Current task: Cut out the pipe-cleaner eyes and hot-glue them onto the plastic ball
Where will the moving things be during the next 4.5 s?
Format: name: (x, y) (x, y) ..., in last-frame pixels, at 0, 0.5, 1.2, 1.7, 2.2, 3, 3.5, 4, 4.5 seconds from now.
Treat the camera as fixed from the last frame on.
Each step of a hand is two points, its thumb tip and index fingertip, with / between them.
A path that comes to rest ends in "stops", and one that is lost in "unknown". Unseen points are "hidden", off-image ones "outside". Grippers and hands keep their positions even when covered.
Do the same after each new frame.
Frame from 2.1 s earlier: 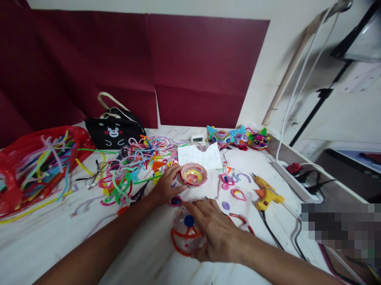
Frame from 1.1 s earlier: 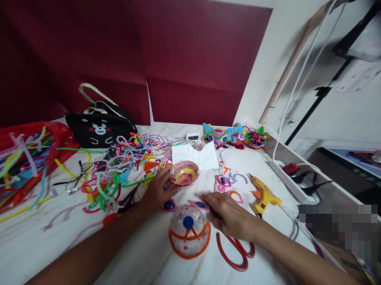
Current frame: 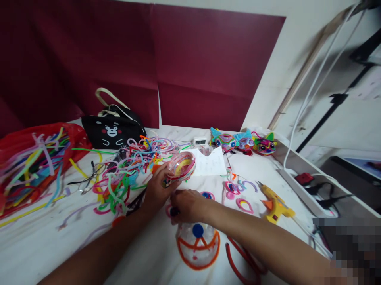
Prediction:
clear plastic half-ball with blue nose and orange mouth: (198, 241) (198, 241) (198, 241) (198, 241) (198, 238) (211, 218) (212, 217) stops
plastic half-ball with pink and yellow rings: (181, 165) (177, 163) hidden hidden (189, 172) (200, 168) (201, 171) stops
blue eye with pink pipe-cleaner outline: (174, 211) (183, 201) stops
red-handled scissors: (240, 255) (240, 255) (240, 255) (239, 226) (252, 197) stops
right hand: (172, 226)/(175, 207) (184, 189)/(190, 182) (230, 195)/(224, 189) (233, 218)/(222, 211) (207, 266)/(200, 213) (212, 236)/(210, 197) (221, 195)/(215, 193) (209, 195)/(208, 189) (209, 196)/(211, 190)

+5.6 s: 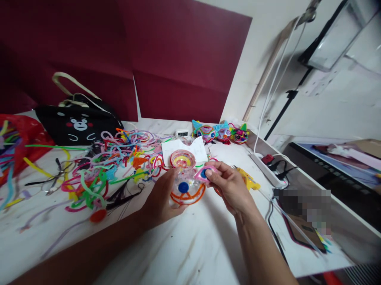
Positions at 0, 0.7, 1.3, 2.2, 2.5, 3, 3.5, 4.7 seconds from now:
blue eye with pink pipe-cleaner outline: (205, 173) (202, 179) (199, 181) (193, 187) (192, 189) (190, 191) (188, 189) (187, 189)
left hand: (184, 199)/(180, 172) (183, 200)/(181, 172) (183, 201)/(181, 173) (186, 193)/(180, 173) (185, 196)/(179, 173) (184, 198)/(180, 173) (184, 197)/(181, 175) (181, 194)/(189, 183)
right hand: (205, 170)/(205, 167) (199, 178)/(200, 172) (197, 179)/(199, 172) (189, 188)/(194, 175) (185, 192)/(194, 174) (191, 197)/(197, 169) (192, 191)/(197, 172) (190, 188)/(194, 176)

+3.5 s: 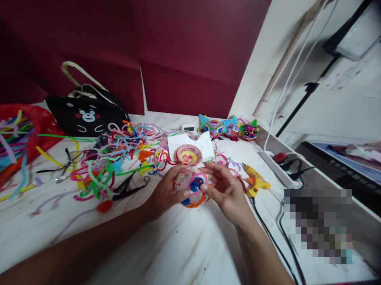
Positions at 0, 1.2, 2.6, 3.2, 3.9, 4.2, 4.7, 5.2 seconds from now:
left hand: (191, 192)/(188, 169) (188, 189)/(196, 178) (188, 189)/(199, 180) stops
right hand: (200, 187)/(205, 166) (197, 183)/(201, 171) (205, 180)/(207, 175) (203, 182)/(206, 174) (204, 184)/(207, 172) (205, 184)/(207, 172) (204, 184)/(206, 174) (204, 186)/(206, 175)

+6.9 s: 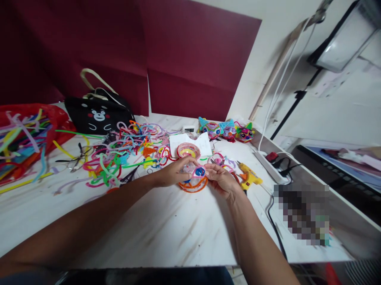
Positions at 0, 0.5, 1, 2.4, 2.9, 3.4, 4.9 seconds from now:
clear plastic half-ball with blue nose and orange mouth: (192, 177) (193, 176) (192, 179) (193, 188) stops
blue eye with pink pipe-cleaner outline: (199, 172) (201, 171) (201, 173) (204, 180) (205, 179) (204, 181) (208, 182)
left hand: (192, 176)/(199, 167) (193, 175)/(199, 171) (194, 177)/(201, 171) (196, 179)/(202, 167) (194, 179)/(203, 174) (195, 178)/(204, 177) (183, 172)/(187, 164)
right hand: (203, 173)/(206, 167) (204, 173)/(207, 167) (203, 174)/(205, 170) (208, 183)/(208, 178) (214, 183)/(205, 178) (212, 186)/(202, 180) (213, 178)/(208, 176)

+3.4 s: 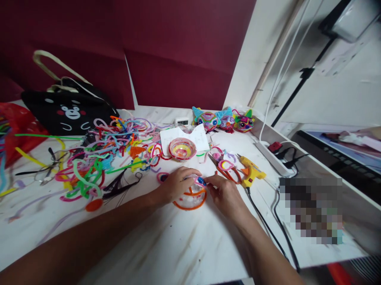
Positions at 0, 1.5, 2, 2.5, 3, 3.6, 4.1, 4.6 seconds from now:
clear plastic half-ball with blue nose and orange mouth: (190, 192) (188, 193) (189, 192) (190, 193) (190, 196) (196, 178) (189, 181) (179, 173)
left hand: (191, 180)/(201, 177) (176, 175)/(181, 164) (186, 211)/(187, 172) (187, 211)/(191, 172) (187, 210)/(193, 171) (186, 190)/(175, 158) (189, 192)/(187, 176) (178, 178)/(176, 167)
right hand: (211, 187)/(199, 181) (212, 179)/(206, 177) (199, 194)/(201, 174) (197, 210)/(195, 173) (192, 213)/(193, 172) (194, 196)/(213, 158) (190, 195)/(202, 161) (196, 192)/(211, 157)

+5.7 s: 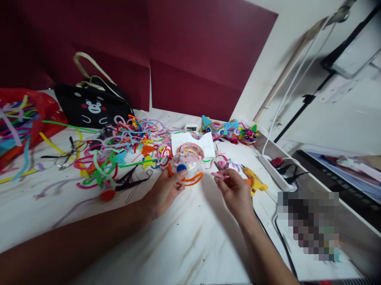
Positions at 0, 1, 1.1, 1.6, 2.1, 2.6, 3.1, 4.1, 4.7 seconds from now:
clear plastic half-ball with blue nose and orange mouth: (186, 168) (188, 171) stops
blue eye with pink pipe-cleaner outline: (218, 176) (207, 172) (207, 173) (204, 174) (202, 176) stops
left hand: (186, 170)/(181, 164) (190, 173)/(187, 167) (191, 174)/(188, 167) (192, 176)/(188, 169) (191, 177)/(188, 166) (189, 173)/(186, 160) (190, 174)/(188, 167) (190, 176)/(190, 171) (190, 174)/(188, 169)
right hand: (217, 177)/(216, 175) (212, 169)/(219, 162) (212, 169)/(218, 164) (208, 171)/(214, 167) (206, 172)/(212, 168) (214, 168)/(214, 167) (209, 170)/(209, 173) stops

